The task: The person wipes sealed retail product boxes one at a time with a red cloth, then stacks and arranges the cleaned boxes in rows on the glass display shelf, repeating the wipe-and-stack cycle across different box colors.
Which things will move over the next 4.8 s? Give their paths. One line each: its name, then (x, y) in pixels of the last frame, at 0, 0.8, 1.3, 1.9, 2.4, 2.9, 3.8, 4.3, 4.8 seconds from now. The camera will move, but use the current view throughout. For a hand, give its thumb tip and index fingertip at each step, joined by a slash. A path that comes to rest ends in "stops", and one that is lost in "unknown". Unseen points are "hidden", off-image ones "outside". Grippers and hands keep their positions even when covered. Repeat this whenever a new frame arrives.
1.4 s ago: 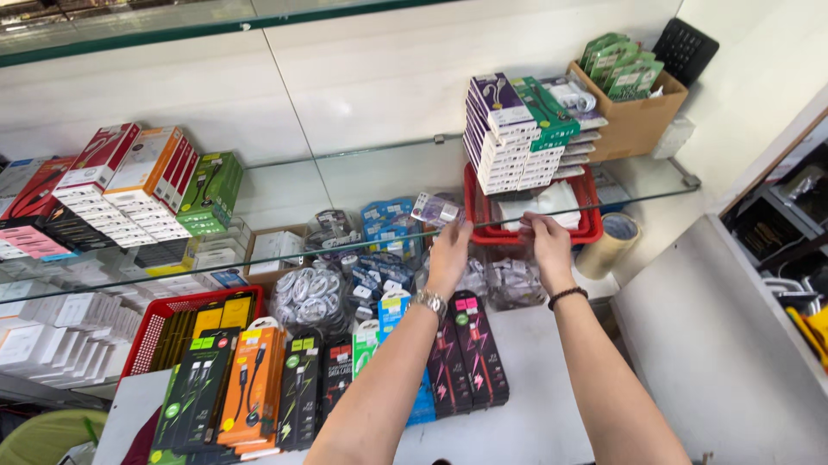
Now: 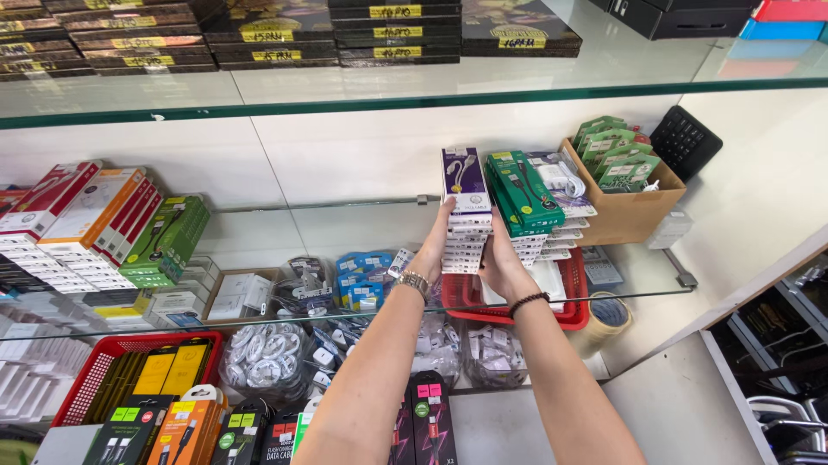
stack of purple and white cable boxes: (466, 207) (523, 358) (511, 419) (502, 428) (485, 436) (452, 427) stops
dark red cloth: outside outside outside outside outside outside outside (108, 412) (88, 401)
green cable box: outside outside outside outside outside outside outside outside (62, 432)
left hand: (453, 199)/(481, 215) (519, 392)/(499, 360) (512, 415)/(495, 429) (512, 446)/(516, 401) (472, 388)/(468, 359) (292, 331)/(295, 332) outside/(132, 464) (121, 372)/(129, 370) (114, 408)/(123, 402)
right hand: (494, 210)/(460, 217) (578, 393)/(536, 372) (553, 432)/(513, 429) (524, 402)/(501, 400) (504, 343)/(496, 349) (330, 328)/(330, 337) (189, 391)/(192, 391) (176, 362)/(214, 321) (182, 342)/(211, 311)

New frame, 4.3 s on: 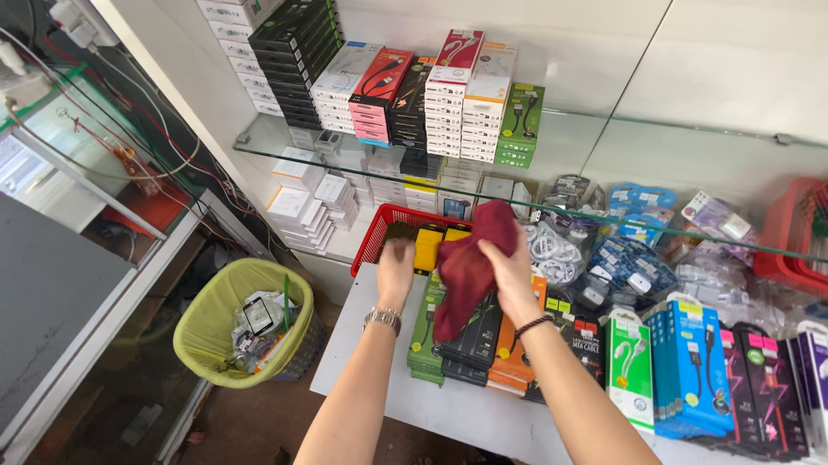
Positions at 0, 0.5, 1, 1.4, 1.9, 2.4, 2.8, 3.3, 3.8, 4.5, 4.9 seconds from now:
dark red cloth: (471, 267) (509, 251) (539, 266) (577, 258) (620, 268) (576, 301) (596, 287) (539, 302) (588, 267) (538, 329) (552, 338)
green cable box: (427, 323) (407, 272) (518, 270) (574, 249) (584, 259) (578, 225) (548, 262) (521, 230) (553, 273) (507, 232) (546, 168)
left hand: (415, 238)/(408, 239) (404, 266)/(401, 263) (502, 232)/(524, 244) (549, 284)/(552, 251) (561, 281)/(561, 255) (563, 218)/(557, 202) (524, 224)/(556, 231) (500, 209)/(531, 216) (542, 233)/(542, 230) (490, 199)/(479, 191) (508, 173)/(493, 159)
right hand: (480, 243)/(504, 216) (522, 226)/(532, 205) (532, 249)/(557, 226) (592, 232)/(601, 220) (616, 238)/(617, 224) (588, 266)/(582, 256) (592, 256)/(611, 234) (533, 312)/(546, 282) (591, 235)/(582, 220) (531, 312)/(534, 293) (546, 209)/(559, 187)

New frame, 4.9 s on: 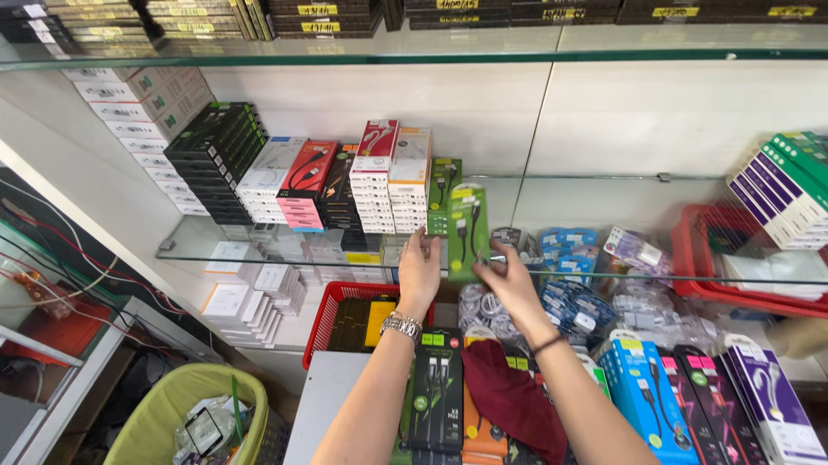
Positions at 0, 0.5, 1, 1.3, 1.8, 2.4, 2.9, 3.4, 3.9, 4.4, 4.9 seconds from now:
dark red cloth: (512, 398) (512, 398) (512, 398) (512, 398) (541, 391) (543, 338) (550, 328) (533, 348) (539, 356) (510, 377) (495, 381)
green cable box: (467, 232) (446, 190) (449, 180) stops
green cable box: (402, 392) (402, 392) (402, 392) (400, 402) (376, 366) (480, 371) (506, 352) (472, 320) (493, 335) (477, 303) (445, 310)
left hand: (437, 238)/(422, 226) (439, 256)/(432, 213) (404, 284)/(397, 296) (420, 380)/(391, 382) (391, 331)/(377, 325) (503, 324)/(502, 318) (517, 306)/(508, 284) (433, 260)/(454, 261) (460, 271)/(472, 270) (443, 255)/(437, 258) (424, 267)/(411, 259)
right hand: (477, 267)/(486, 243) (456, 239)/(459, 208) (476, 269)/(477, 266) (489, 335)/(495, 316) (538, 367)/(549, 340) (545, 287)/(553, 277) (560, 285)/(546, 278) (522, 322)/(531, 303) (544, 326)/(533, 311) (511, 339)/(494, 333) (495, 331)/(495, 333)

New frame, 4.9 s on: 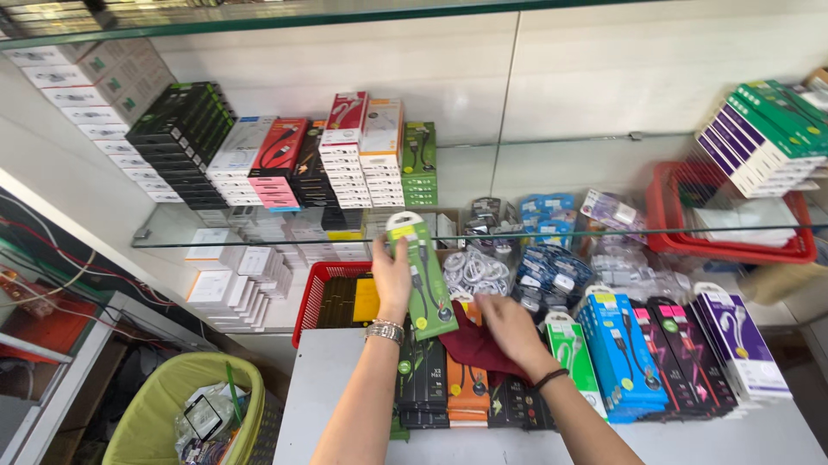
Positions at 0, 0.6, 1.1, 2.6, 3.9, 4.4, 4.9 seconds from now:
dark red cloth: (476, 344) (485, 349) (485, 349) (467, 276) (490, 303) (486, 300) (530, 292)
green cable box: (422, 276) (419, 166) (418, 145) (419, 136) stops
green cable box: (380, 359) (380, 359) (380, 359) (461, 330) (436, 256) (442, 246) (499, 299)
left hand: (402, 239)/(390, 232) (406, 209)/(405, 188) (415, 216)/(399, 177) (435, 259)/(477, 268) (401, 236)/(428, 233) (431, 242)/(453, 232) (475, 248)/(470, 248)
right hand: (475, 296)/(477, 299) (432, 191)/(448, 171) (434, 201)/(436, 163) (460, 283)/(495, 249) (475, 297)/(499, 268) (467, 297)/(483, 265) (514, 280)/(507, 271)

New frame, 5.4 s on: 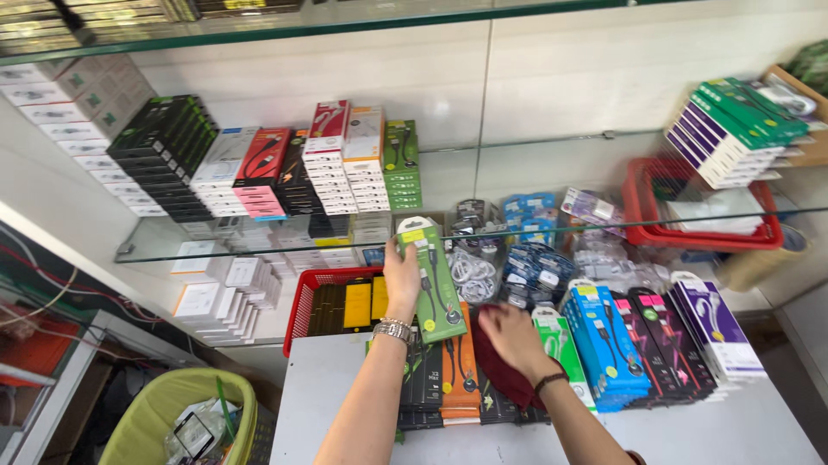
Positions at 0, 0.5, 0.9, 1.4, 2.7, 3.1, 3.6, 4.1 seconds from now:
dark red cloth: (502, 359) (493, 357) (493, 357) (493, 357) (450, 268) (463, 288) (468, 286) (449, 279)
green cable box: (431, 280) (409, 167) (398, 144) stops
green cable box: (376, 366) (376, 366) (376, 366) (376, 366) (450, 334) (445, 288) (438, 254) (397, 256)
left hand: (411, 244)/(400, 236) (389, 198)/(381, 177) (402, 218)/(389, 184) (358, 272)/(356, 281) (424, 261)/(456, 259) (450, 283)/(449, 249) (450, 245)/(448, 237) (372, 247)/(380, 238)
right hand: (477, 316)/(487, 308) (424, 189)/(432, 171) (421, 198)/(413, 171) (426, 228)/(426, 224) (440, 292)/(465, 253) (458, 253)/(467, 227) (474, 240)/(473, 225) (446, 276)/(469, 254)

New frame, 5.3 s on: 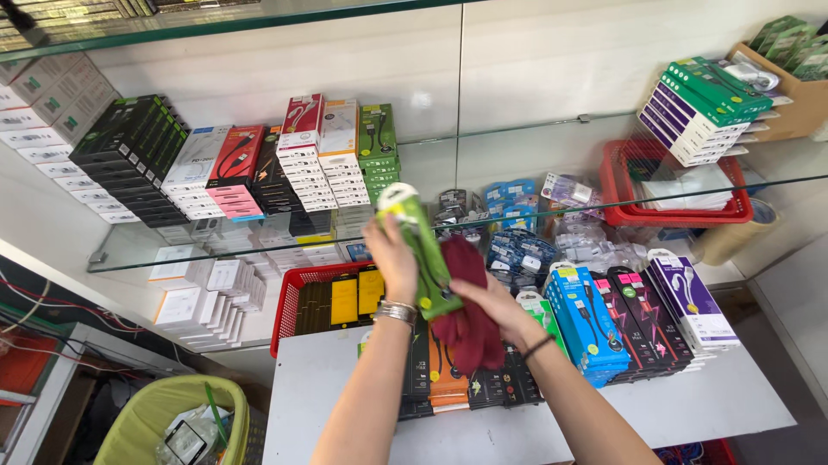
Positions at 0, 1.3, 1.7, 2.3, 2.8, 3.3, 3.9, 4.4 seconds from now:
dark red cloth: (468, 307) (468, 321) (468, 321) (468, 321) (468, 321) (488, 324) (459, 291) (467, 295)
green cable box: (420, 252) (371, 127) stops
green cable box: (364, 346) (364, 346) (364, 346) (364, 346) (375, 383) (347, 323) (442, 333) (446, 277)
left hand: (385, 215)/(378, 217) (376, 204)/(363, 167) (385, 218)/(362, 170) (380, 232)/(359, 203) (384, 341)/(364, 344) (342, 300)/(320, 295) (446, 267)/(446, 258) (455, 284)/(445, 268)
right hand: (456, 284)/(451, 272) (393, 175)/(391, 145) (419, 181)/(426, 162) (422, 201)/(424, 184) (445, 260)/(436, 256) (486, 330)/(489, 296) (444, 264)/(466, 239) (470, 242)/(473, 227)

